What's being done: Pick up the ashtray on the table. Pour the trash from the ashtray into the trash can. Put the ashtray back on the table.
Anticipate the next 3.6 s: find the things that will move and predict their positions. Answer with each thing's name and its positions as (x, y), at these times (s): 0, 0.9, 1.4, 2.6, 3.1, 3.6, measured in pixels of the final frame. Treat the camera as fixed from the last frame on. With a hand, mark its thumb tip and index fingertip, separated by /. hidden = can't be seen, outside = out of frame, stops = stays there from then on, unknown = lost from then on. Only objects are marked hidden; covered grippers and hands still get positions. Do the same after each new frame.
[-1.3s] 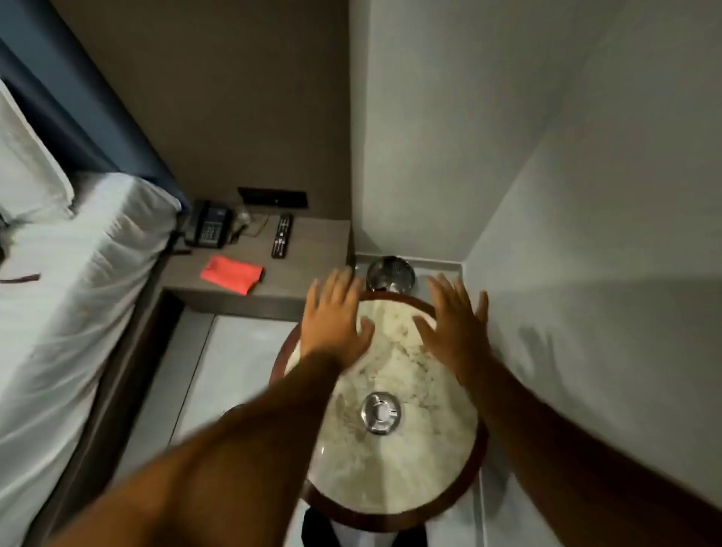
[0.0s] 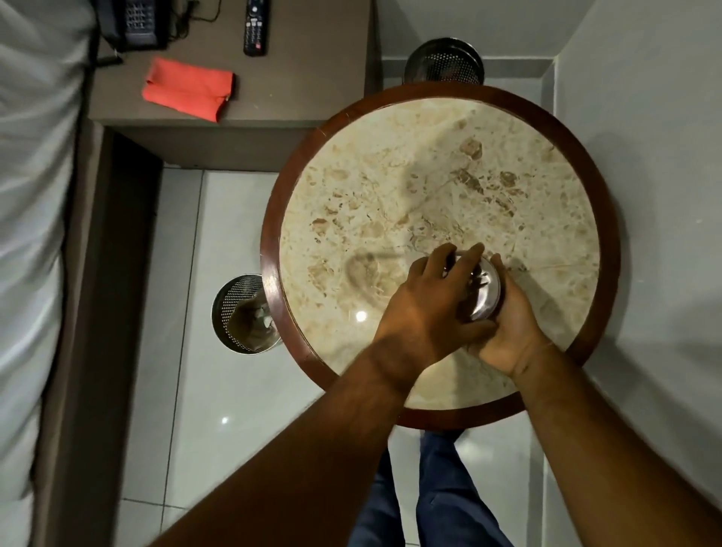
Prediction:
metal ashtray bowl: (478, 291) (237, 310) (226, 322) (217, 325) (287, 337) (434, 296)
ring-shaped metal ashtray lid: (469, 286) (157, 435) (154, 452) (175, 421) (183, 366) (403, 295)
left hand: (488, 326)/(473, 242) (211, 407)/(163, 415) (214, 417)/(177, 424) (231, 390)/(196, 396) (278, 370)/(228, 313) (443, 326)/(410, 254)
right hand: (494, 254)/(447, 260) (216, 278)/(222, 292) (206, 337)/(228, 301) (189, 337)/(216, 320) (243, 301)/(244, 319) (445, 256)/(411, 281)

